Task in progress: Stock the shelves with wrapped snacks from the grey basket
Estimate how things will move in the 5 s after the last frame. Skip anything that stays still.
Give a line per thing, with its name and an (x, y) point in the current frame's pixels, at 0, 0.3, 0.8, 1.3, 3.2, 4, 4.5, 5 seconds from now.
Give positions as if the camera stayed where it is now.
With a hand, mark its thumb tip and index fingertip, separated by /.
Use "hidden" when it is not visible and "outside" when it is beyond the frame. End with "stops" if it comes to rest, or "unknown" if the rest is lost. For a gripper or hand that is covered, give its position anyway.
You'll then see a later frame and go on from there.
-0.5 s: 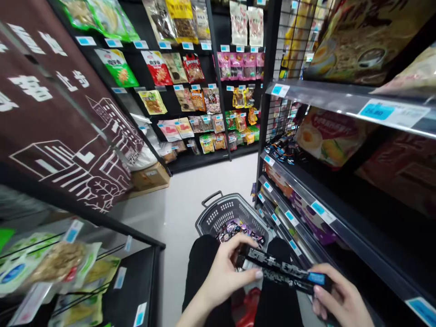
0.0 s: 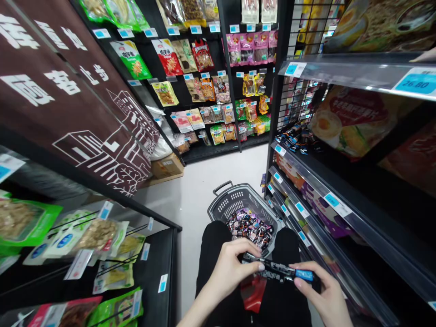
black and blue stick packet: (276, 269) (270, 287) (282, 297) (285, 266) hidden hidden hidden hidden
black and blue stick packet: hidden hidden hidden hidden hidden (313, 146) (266, 226) (271, 256)
left hand: (263, 268)/(260, 262) (277, 298)/(268, 296) (257, 315)/(265, 316) (244, 265)/(249, 252) unknown
right hand: (298, 276)/(296, 269) (283, 277)/(282, 267) (310, 264)/(305, 268) (324, 287)/(306, 266) (289, 167)/(285, 165) (333, 151)/(333, 151) (297, 223)/(296, 222) (298, 241)/(295, 241)

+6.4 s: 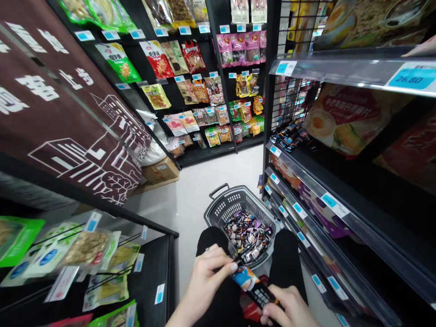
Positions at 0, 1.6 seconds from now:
black and blue stick packet: (254, 287) (260, 278)
left hand: (236, 262)/(235, 275) (243, 292)/(251, 295)
right hand: (265, 306)/(264, 316) (283, 254)/(284, 251)

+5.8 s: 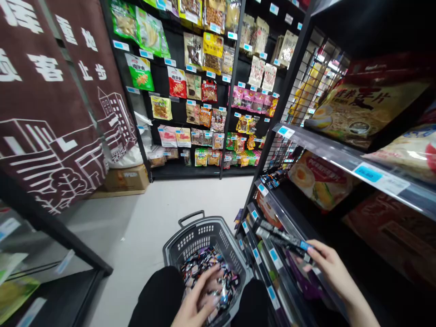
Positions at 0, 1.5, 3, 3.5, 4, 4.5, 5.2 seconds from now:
black and blue stick packet: (285, 241) outside (208, 296) (208, 296) (208, 296) hidden hidden
black and blue stick packet: hidden hidden hidden hidden (256, 235) (232, 326) outside
left hand: (217, 300)/(219, 261) outside unknown
right hand: (307, 247)/(300, 245) outside (266, 204)/(264, 202) (258, 189)/(260, 186) (270, 232)/(278, 226) (246, 320)/(255, 313) (259, 311)/(260, 303)

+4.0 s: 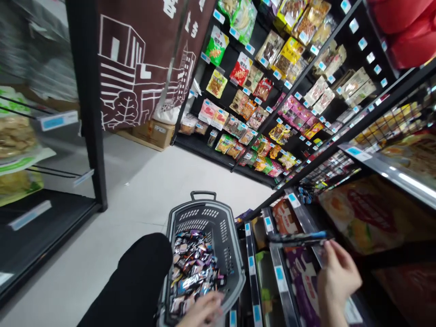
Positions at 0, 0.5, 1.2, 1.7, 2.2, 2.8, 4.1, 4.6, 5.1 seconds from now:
black and blue stick packet: (300, 239) outside outside outside outside (206, 289) hidden hidden hidden
bunch of black stick packets: hidden (311, 199) (311, 199) (311, 199) (311, 199) (311, 199) (302, 191) (315, 206) (366, 290)
left hand: (221, 302)/(225, 302) outside/(227, 320) (225, 318)/(228, 323) outside outside (205, 313)/(203, 300) unknown
right hand: (326, 242)/(332, 240) outside (266, 326)/(263, 318) outside/(259, 324) outside (273, 261)/(272, 261) (296, 188)/(303, 188) (312, 213)/(313, 212) (391, 325)/(380, 306)

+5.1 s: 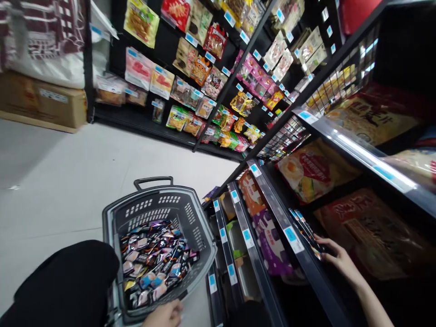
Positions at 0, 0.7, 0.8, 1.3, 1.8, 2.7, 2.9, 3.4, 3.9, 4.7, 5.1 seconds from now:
bunch of black stick packets: (307, 233) (316, 244) stops
black and blue stick packet: hidden (335, 231) (328, 235) outside outside outside outside outside outside (188, 294) hidden
right hand: (320, 250)/(315, 240) (342, 242)/(337, 233) (336, 246)/(331, 237) outside/(209, 316) outside/(201, 319) (227, 313)/(219, 313) (229, 312)/(221, 313) stops

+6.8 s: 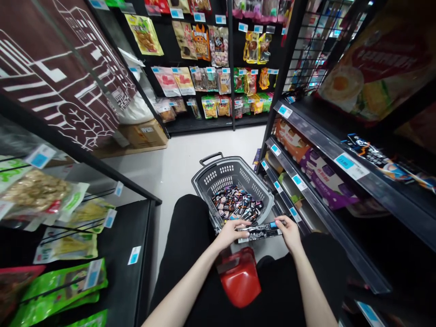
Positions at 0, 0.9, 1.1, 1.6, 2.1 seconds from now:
black and blue stick packet: (259, 232) (263, 222) (266, 222) (261, 220) (247, 211)
left hand: (251, 236)/(252, 226) (243, 221)/(248, 218) (245, 220)/(245, 224) (246, 219)/(243, 227) (239, 221)/(238, 218)
right hand: (275, 221)/(274, 221) (287, 223)/(279, 224) (283, 222)/(281, 226) (281, 216)/(282, 226) (268, 194)/(267, 197)

